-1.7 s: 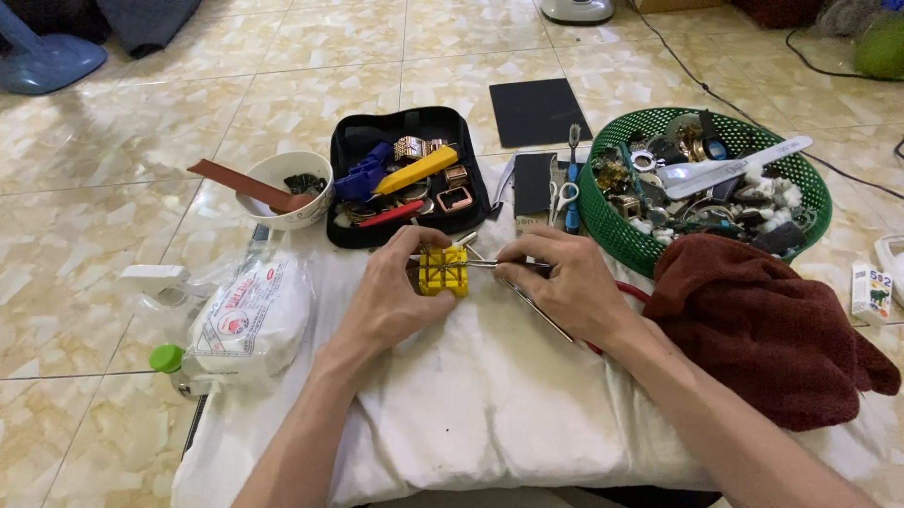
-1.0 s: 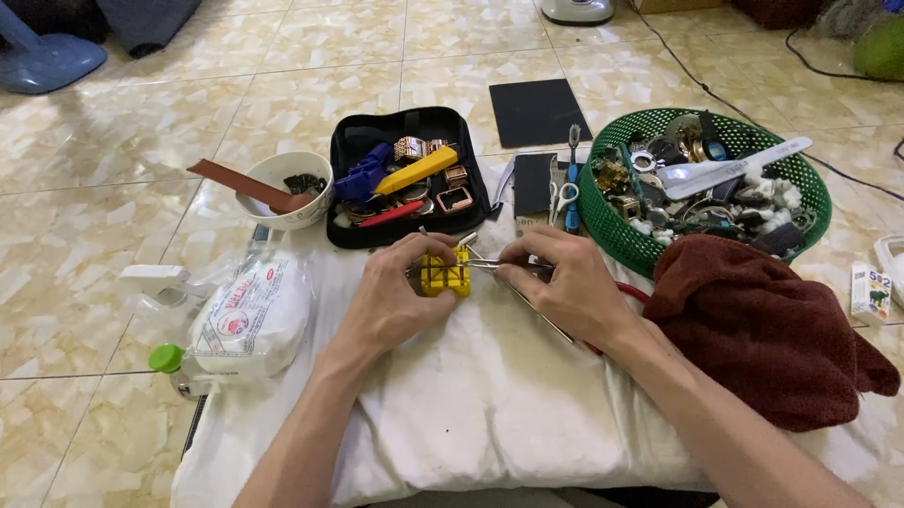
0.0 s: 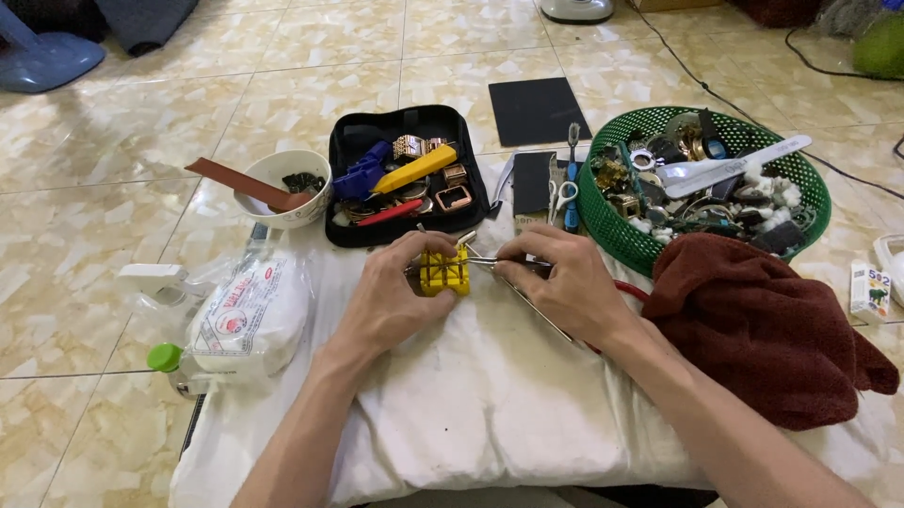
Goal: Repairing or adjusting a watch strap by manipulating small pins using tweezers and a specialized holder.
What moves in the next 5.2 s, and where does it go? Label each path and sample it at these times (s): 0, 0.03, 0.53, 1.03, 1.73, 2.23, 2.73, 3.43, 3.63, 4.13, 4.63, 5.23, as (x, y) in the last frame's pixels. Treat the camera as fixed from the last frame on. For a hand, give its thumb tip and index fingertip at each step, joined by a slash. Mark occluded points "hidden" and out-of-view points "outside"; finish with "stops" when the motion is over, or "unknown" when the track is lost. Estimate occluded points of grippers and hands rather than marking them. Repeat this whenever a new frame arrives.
silver metal link watch strap: (434, 265) (434, 266) (435, 265) (435, 265) (433, 266) (410, 317) (410, 317) (410, 317) (410, 317) (410, 317) hidden hidden
thin metal pin punch: (421, 229) (421, 229) (421, 227) (420, 227) (422, 229) (410, 224) (437, 211) (424, 245) (425, 244) (427, 246) (451, 245) (465, 240)
left hand: (452, 299)/(457, 256) (452, 300)/(457, 255) (454, 290)/(458, 248) (460, 295)/(458, 247) (456, 293)/(458, 249) (424, 242)/(455, 232) (445, 224)/(449, 216) (460, 236)/(465, 230) (460, 236)/(463, 230) (459, 239)/(464, 231) (459, 243)/(469, 238) (460, 246)/(465, 246)

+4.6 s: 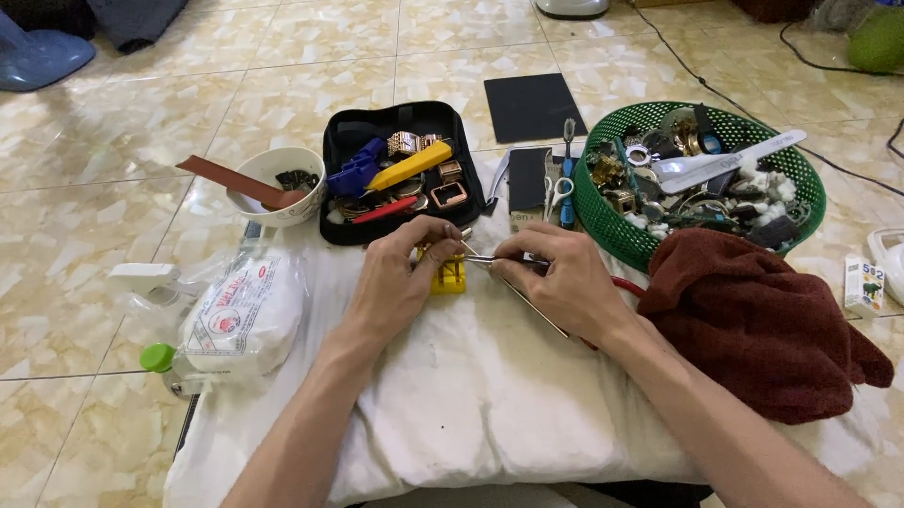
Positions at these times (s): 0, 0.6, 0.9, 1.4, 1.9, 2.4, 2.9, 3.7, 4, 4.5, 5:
metal tweezers: (501, 260) (505, 257) (529, 237) (526, 236) (521, 234) stops
small watchmaker's hammer: (516, 289) (516, 289) (516, 289) (509, 253) (515, 234) (510, 225) (526, 206) (519, 253) (518, 248) (521, 248) (522, 241)
left hand: (454, 240)/(464, 235) (455, 244)/(460, 243) (454, 244)/(461, 245) (457, 251)/(466, 247) (453, 248)/(468, 247) (455, 248)/(470, 246) (454, 249)/(468, 250) (447, 246)/(458, 247) (450, 245)/(461, 250) stops
right hand: (499, 267)/(493, 262) (502, 264)/(499, 255) (516, 237)/(525, 215) (507, 254)/(521, 257) (530, 243)/(516, 233) (527, 230)/(521, 227) (540, 219)/(538, 206) (528, 262)/(525, 255) (529, 254)/(522, 252) (528, 255)/(523, 251) (531, 245)/(522, 239)

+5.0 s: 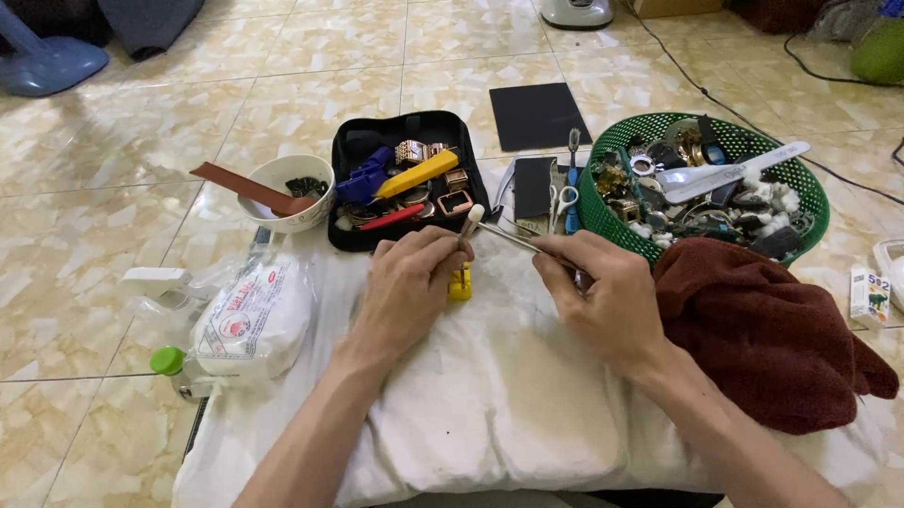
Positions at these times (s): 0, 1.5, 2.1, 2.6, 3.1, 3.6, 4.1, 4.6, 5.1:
small watchmaker's hammer: (530, 246) (535, 216) (529, 231) (523, 229) (524, 232) (523, 229) (514, 248) (522, 231) (519, 242)
right hand: (538, 250)/(529, 244) (556, 237)/(540, 220) (548, 239)/(528, 235) (543, 239)/(523, 236) (543, 240)/(522, 239) (546, 242)/(523, 234) (530, 256)/(519, 263) (551, 240)/(520, 230) (542, 254)/(511, 244)

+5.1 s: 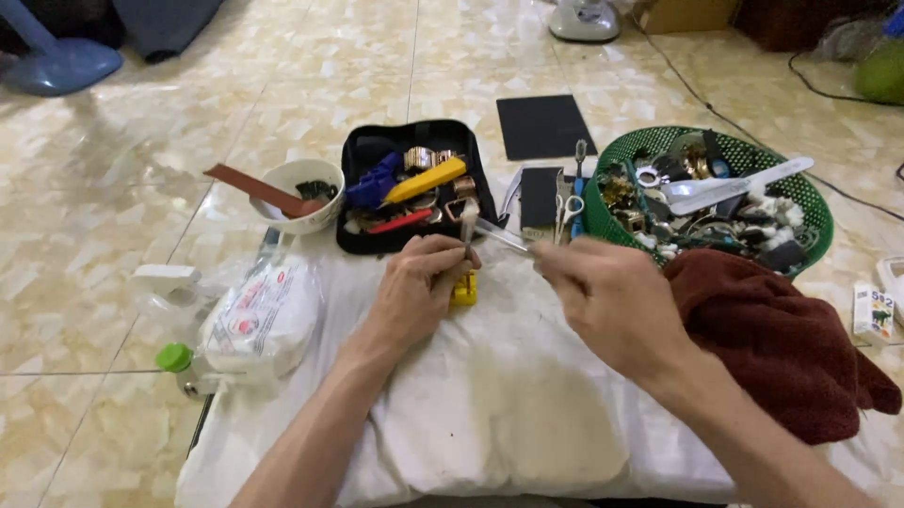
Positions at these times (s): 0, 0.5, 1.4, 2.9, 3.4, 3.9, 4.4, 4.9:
small watchmaker's hammer: (527, 248) (541, 224) (537, 228) (527, 252) (530, 241) (543, 204) (526, 249) (547, 206)
right hand: (550, 261)/(519, 251) (558, 242)/(535, 238) (549, 254)/(530, 255) (549, 270)/(513, 261) (562, 259)/(518, 245) (563, 239)/(544, 206) (549, 266)/(518, 252) (571, 229)/(544, 213)

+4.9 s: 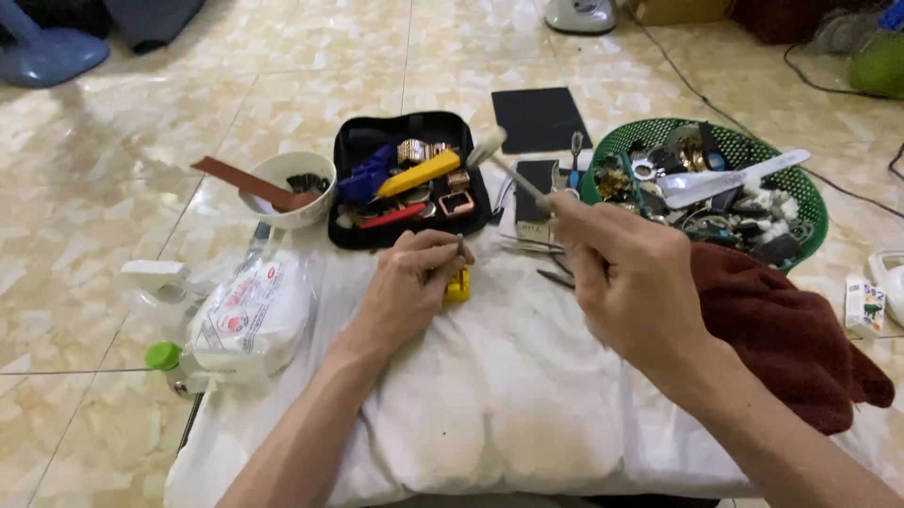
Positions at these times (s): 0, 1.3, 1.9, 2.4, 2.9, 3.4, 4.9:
silver metal link watch strap: hidden hidden (420, 311) (420, 311) (418, 299) (419, 285) (432, 258)
small watchmaker's hammer: (542, 199) (535, 237) (592, 286) stops
thin metal pin punch: (460, 246) (461, 244) (440, 223) (434, 235) (424, 209) (409, 196) (403, 187)
left hand: (462, 258)/(472, 251) (467, 257)/(473, 246) (448, 237)/(459, 232) (434, 241)/(441, 231) (418, 220)/(422, 213) (407, 200)/(408, 190) (410, 196)/(411, 192)
right hand: (567, 224)/(540, 208) (544, 246)/(536, 235) (484, 269)/(464, 251) (484, 277)/(465, 246) (461, 298)/(454, 248) (449, 307)/(455, 255) (450, 294)/(462, 262)

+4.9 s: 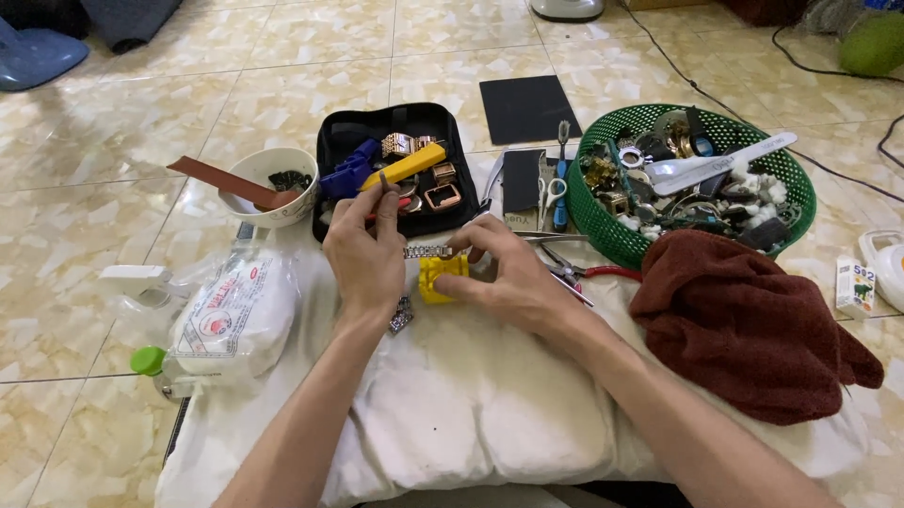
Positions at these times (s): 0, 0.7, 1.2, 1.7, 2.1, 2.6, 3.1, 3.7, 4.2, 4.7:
silver metal link watch strap: (415, 254) (423, 257) (422, 264) (427, 262) (430, 258) (430, 264) (432, 272) stops
thin metal pin punch: (384, 183) (399, 197) (415, 197) (417, 198) (421, 207) (424, 212) (433, 217) (436, 219) (424, 214) (409, 208)
left hand: (391, 192)/(393, 188) (403, 206)/(407, 202) (422, 213)/(428, 207) (423, 215)/(427, 211) (424, 216)/(431, 219) (424, 223)/(431, 223) (435, 227)/(434, 229) (436, 230)/(436, 235) (425, 221)/(427, 229) (416, 218)/(411, 223)
right hand: (434, 291)/(446, 258) (446, 265)/(443, 246) (448, 261)/(447, 252) (456, 255)/(450, 249) (465, 251)/(457, 246) (468, 259)/(460, 252) (469, 258)/(457, 248) (470, 254)/(457, 247) (467, 262)/(459, 247) (464, 267)/(459, 249)

